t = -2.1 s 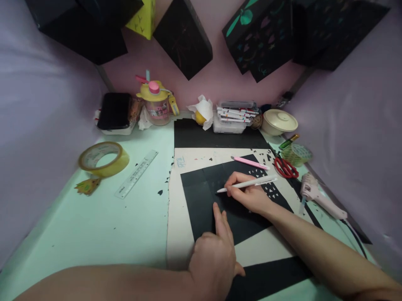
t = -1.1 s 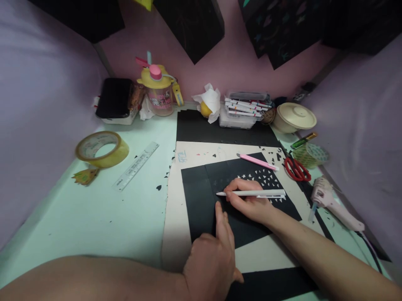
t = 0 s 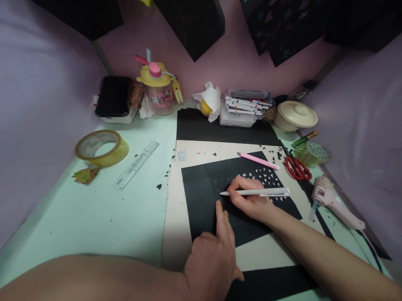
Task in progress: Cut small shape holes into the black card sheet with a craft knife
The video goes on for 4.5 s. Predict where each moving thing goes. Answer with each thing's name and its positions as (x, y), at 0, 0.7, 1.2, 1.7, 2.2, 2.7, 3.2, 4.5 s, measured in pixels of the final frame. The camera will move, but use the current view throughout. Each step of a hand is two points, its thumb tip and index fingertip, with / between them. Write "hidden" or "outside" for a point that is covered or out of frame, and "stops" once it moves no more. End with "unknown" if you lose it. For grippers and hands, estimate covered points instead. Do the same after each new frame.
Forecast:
white mechanical pencil: (254, 192) (252, 194) (254, 193) (253, 192) (254, 194) (253, 194) (252, 194) (276, 183)
left hand: (242, 277)/(227, 216) (242, 276)/(228, 216) (242, 275)/(227, 216) (243, 278)/(227, 216) (242, 277)/(227, 215) (240, 278)/(227, 215) (240, 276)/(227, 214) (254, 282)/(249, 238)
right hand: (230, 191)/(232, 198) (229, 194)/(229, 200) (230, 191)/(232, 198) (231, 191)/(232, 198) (230, 194)/(232, 201) (230, 194)/(231, 201) (229, 194)/(230, 201) (250, 177)/(250, 183)

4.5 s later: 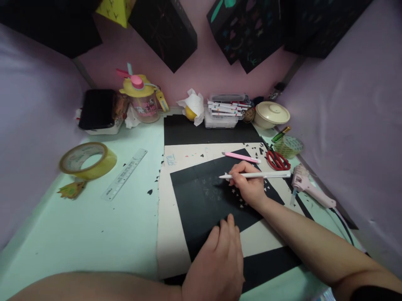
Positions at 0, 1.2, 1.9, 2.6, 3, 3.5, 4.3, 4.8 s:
white mechanical pencil: (255, 175) (241, 188) stops
black card sheet with cut-out shapes: (220, 199) (214, 189) stops
left hand: (245, 268)/(237, 229) (242, 265)/(226, 216) (239, 266)/(227, 216) (239, 266)/(227, 216) (239, 265)/(227, 216) (239, 265)/(227, 216) (240, 265)/(227, 217) (239, 263)/(224, 217)
right hand: (233, 173)/(233, 178) (224, 192)/(221, 197) (222, 193)/(220, 197) (222, 192)/(220, 197) (222, 193)/(223, 198) stops

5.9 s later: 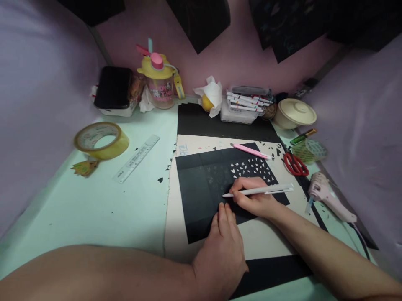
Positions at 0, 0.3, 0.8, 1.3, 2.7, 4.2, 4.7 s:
white mechanical pencil: (258, 191) (259, 190) (273, 187) (266, 186) (263, 189) stops
right hand: (234, 192)/(235, 199) (236, 191)/(237, 198) (244, 184)/(245, 190) (242, 186)/(242, 191) (239, 189)/(241, 194) (238, 190)/(240, 196) (240, 187)/(241, 193)

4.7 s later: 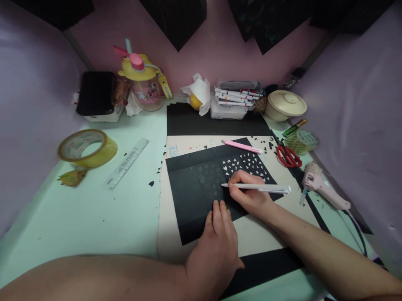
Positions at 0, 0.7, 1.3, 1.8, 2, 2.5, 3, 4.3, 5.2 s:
white mechanical pencil: (255, 187) (255, 187) (254, 188) (256, 188) (256, 188) (278, 176) (267, 181) (257, 183) (259, 183)
right hand: (231, 185)/(233, 191) (230, 186)/(233, 191) (230, 187)/(231, 193) (230, 187)/(233, 192) (232, 185)/(235, 191) (249, 170)/(247, 174) (241, 182)/(242, 186) (237, 185)/(236, 191) (239, 184)/(240, 191)

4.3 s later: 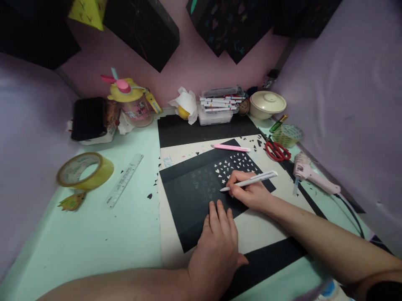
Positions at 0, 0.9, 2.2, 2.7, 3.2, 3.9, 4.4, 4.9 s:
white mechanical pencil: (248, 181) (250, 180) (249, 182) (249, 183) (249, 184) (268, 184) (266, 183) (255, 188)
left hand: (246, 259)/(230, 212) (247, 259)/(230, 211) (247, 258)/(230, 211) (247, 258)/(230, 212) (247, 258)/(230, 211) (246, 258)/(229, 210) (249, 256)/(239, 215) (252, 266)/(237, 213)
right hand: (231, 186)/(230, 191) (232, 185)/(233, 191) (232, 185)/(232, 191) (231, 186)/(231, 192) (231, 187)/(232, 192) (242, 179)/(237, 179) (239, 181)/(238, 179) (232, 186)/(229, 190)

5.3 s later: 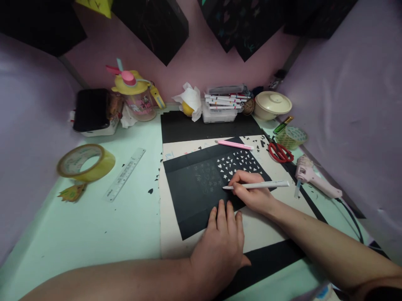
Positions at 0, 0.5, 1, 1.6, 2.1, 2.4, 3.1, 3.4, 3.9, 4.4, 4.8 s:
white mechanical pencil: (255, 186) (255, 186) (256, 187) (257, 187) (255, 189) (258, 187) (257, 190) (256, 189) (262, 188) (260, 191) (268, 192)
right hand: (236, 184)/(234, 191) (235, 185)/(233, 192) (235, 185)/(233, 191) (236, 186)/(236, 193) (234, 187)/(234, 194) (236, 185)/(236, 192) (235, 188)/(235, 196) (234, 187)/(234, 194) (238, 185)/(239, 192) (239, 182)/(235, 177) (238, 188)/(240, 188)

